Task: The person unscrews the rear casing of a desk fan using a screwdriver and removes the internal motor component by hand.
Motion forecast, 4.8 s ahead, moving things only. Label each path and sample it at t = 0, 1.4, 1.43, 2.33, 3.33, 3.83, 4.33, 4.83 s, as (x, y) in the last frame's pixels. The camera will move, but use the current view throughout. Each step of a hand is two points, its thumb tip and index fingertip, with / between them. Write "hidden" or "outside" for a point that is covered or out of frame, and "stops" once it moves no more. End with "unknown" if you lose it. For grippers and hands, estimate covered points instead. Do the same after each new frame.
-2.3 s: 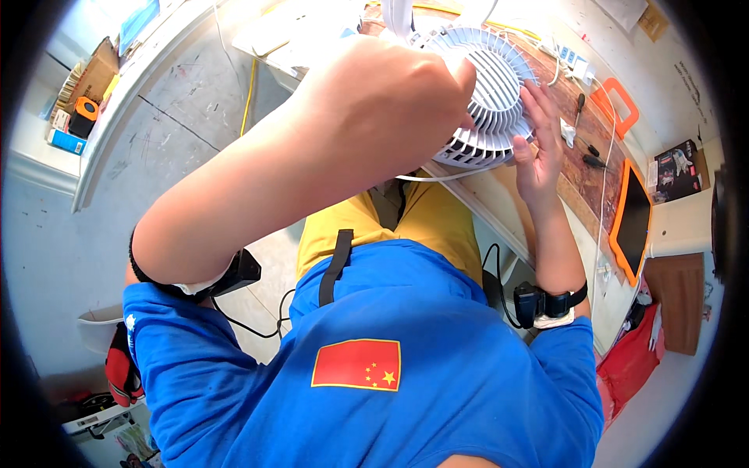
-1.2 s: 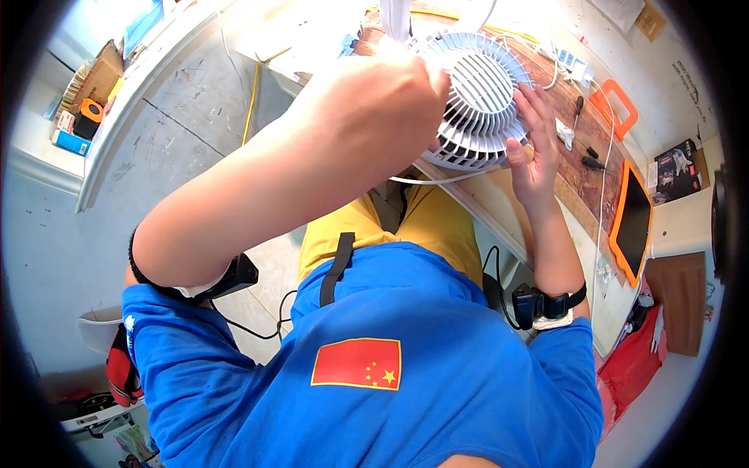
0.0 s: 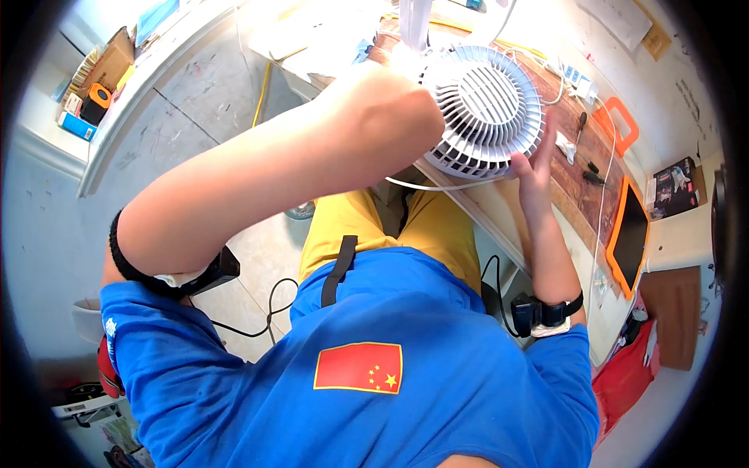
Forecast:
white desk fan with ring lamp: (482, 110) (482, 100) (480, 99) (492, 97) (481, 104) (483, 106) (481, 103) (474, 104)
left hand: (395, 139)/(392, 131) (396, 138)/(393, 139) (394, 140)/(393, 140) (401, 157)/(401, 149) (414, 156)/(412, 128) (417, 148)/(400, 135) (397, 146)/(404, 137) (395, 146)/(378, 136)
right hand: (513, 150)/(545, 107) (519, 136)/(538, 99) (517, 135)/(538, 97) (533, 124)/(521, 106) (520, 131)/(531, 101) (523, 134)/(526, 107) (518, 131)/(531, 102) (513, 132)/(531, 99)

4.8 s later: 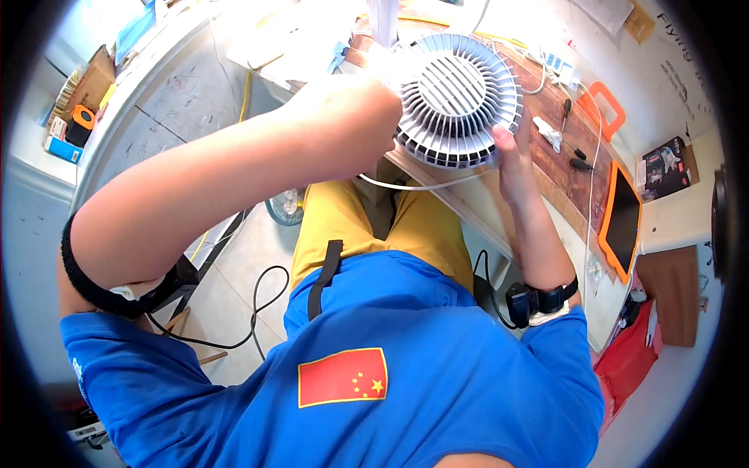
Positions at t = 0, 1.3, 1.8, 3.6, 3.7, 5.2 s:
white desk fan with ring lamp: (454, 99) (453, 98) (450, 98) (454, 98) (452, 96) (436, 103)
large black-handled screwdriver: hidden hidden hidden (353, 106) (342, 103) (354, 45)
left hand: (375, 148)/(357, 139) (391, 144)/(373, 139) (356, 147)/(364, 139) (327, 121)/(337, 97) (321, 116)/(334, 91) (351, 57)/(356, 45)
right hand: (495, 125)/(512, 90) (492, 127)/(516, 91) (492, 128)/(512, 89) (490, 128)/(520, 91) (490, 128)/(519, 91) (478, 174)/(503, 109)

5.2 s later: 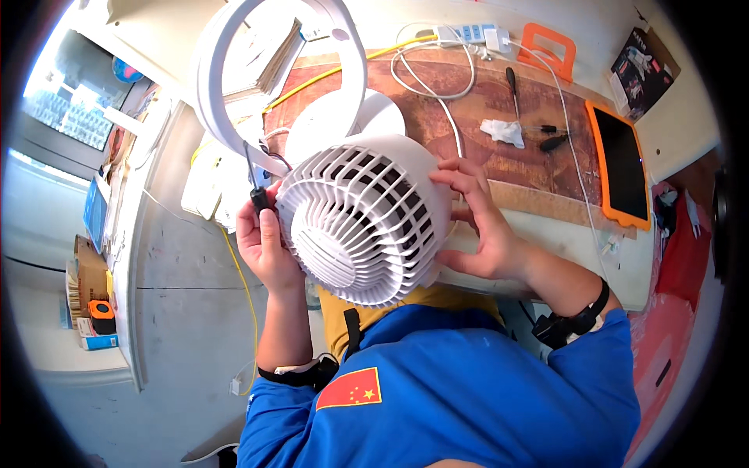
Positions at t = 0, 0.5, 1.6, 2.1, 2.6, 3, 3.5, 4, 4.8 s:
white desk fan with ring lamp: (360, 216) (364, 210) (396, 187) (389, 190) (391, 194) (390, 200) stops
large black-handled screwdriver: (259, 197) (259, 191) (304, 216) (292, 225) (326, 172) (305, 171) (294, 171) (299, 177) (290, 187)
left hand: (263, 213)/(262, 193) (263, 207)/(259, 186) (296, 232)/(305, 211) (283, 245)/(300, 216) (317, 189)/(325, 164) (296, 189)/(306, 164) (284, 187)/(300, 165) (287, 193)/(308, 170) (284, 205)/(297, 176)
right hand: (435, 262)/(432, 176) (439, 244)/(431, 160) (472, 154)/(430, 121) (476, 158)/(437, 120) (459, 162)/(430, 124) (571, 144)/(566, 137) (557, 183)/(556, 176) (540, 176)/(541, 171) (457, 181)/(451, 170)

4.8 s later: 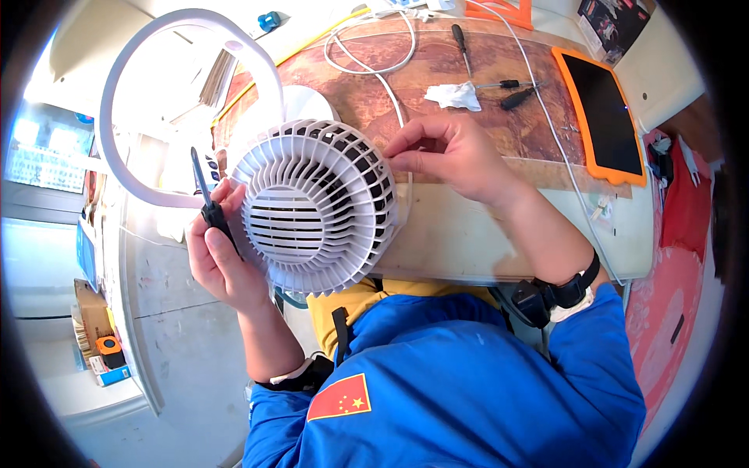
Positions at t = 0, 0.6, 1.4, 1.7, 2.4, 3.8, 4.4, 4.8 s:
large black-handled screwdriver: (212, 212) (217, 213) (219, 215) (230, 205) (262, 180) (272, 184) stops
tiny metal screw: (385, 159) (386, 160) (390, 166) (387, 166) hidden (328, 112) (327, 114) (327, 118)
right hand: (393, 166)/(385, 155) (398, 172)/(387, 160) (404, 181)/(400, 170) (401, 180)/(397, 170) (418, 128)/(414, 120) (343, 117)/(344, 98) (343, 114)/(340, 106) (343, 113)/(339, 103)

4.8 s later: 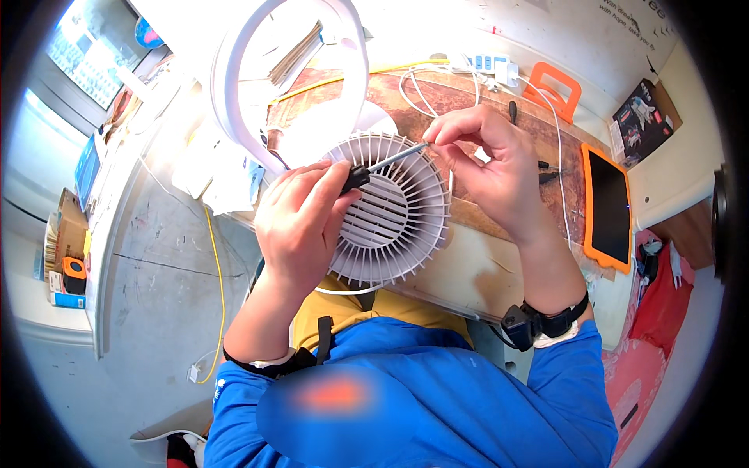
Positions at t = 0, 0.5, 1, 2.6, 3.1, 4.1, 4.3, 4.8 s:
large black-handled screwdriver: (358, 175) (358, 175) (358, 174) (535, 167) (495, 174) (475, 192) (472, 194) (465, 200)
tiny metal screw: (428, 143) (432, 137) hidden (477, 161) (451, 185) hidden hidden hidden
left hand: (351, 193)/(344, 167) (352, 192)/(344, 167) (354, 192)/(343, 167) (353, 192)/(327, 162) (332, 191)/(311, 164) (325, 194)/(305, 169) (326, 194)/(307, 169) (334, 192)/(316, 166)
right hand: (440, 144)/(444, 136) (436, 144)/(437, 125) (410, 183)/(395, 162) (496, 171)/(501, 162) (465, 189)/(469, 174) (456, 202)/(457, 193) (458, 204)/(455, 194) (454, 204)/(452, 198)

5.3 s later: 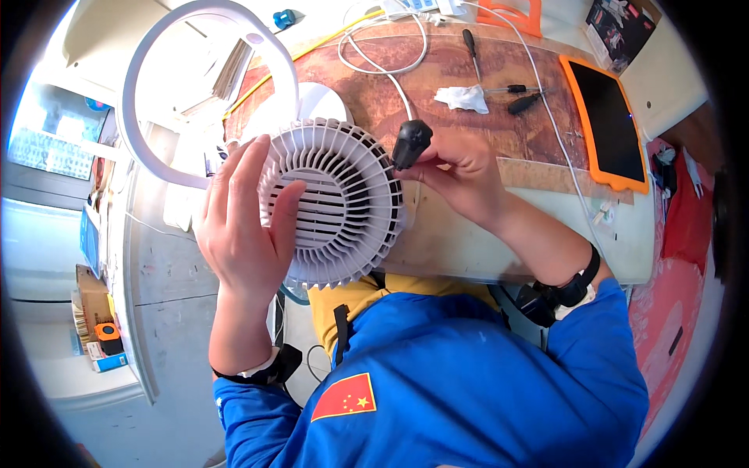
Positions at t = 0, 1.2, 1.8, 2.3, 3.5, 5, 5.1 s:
white desk fan with ring lamp: (325, 201) (355, 227) (367, 230) (369, 232) (346, 250) (333, 252) (333, 252)
large black-handled screwdriver: (407, 150) (390, 179) hidden hidden hidden hidden hidden
left hand: (295, 177)/(263, 135) (384, 198)/(372, 168) (372, 217)/(373, 183) (384, 223)/(376, 212) (376, 207)/(359, 194) (374, 217)/(396, 199) (372, 214)/(390, 195)
right hand: (401, 174)/(401, 166) (400, 217)/(380, 173) (390, 225)/(383, 181) (384, 233)/(375, 186) (380, 232)/(374, 178) (372, 233)/(367, 184) (372, 234)/(367, 184)

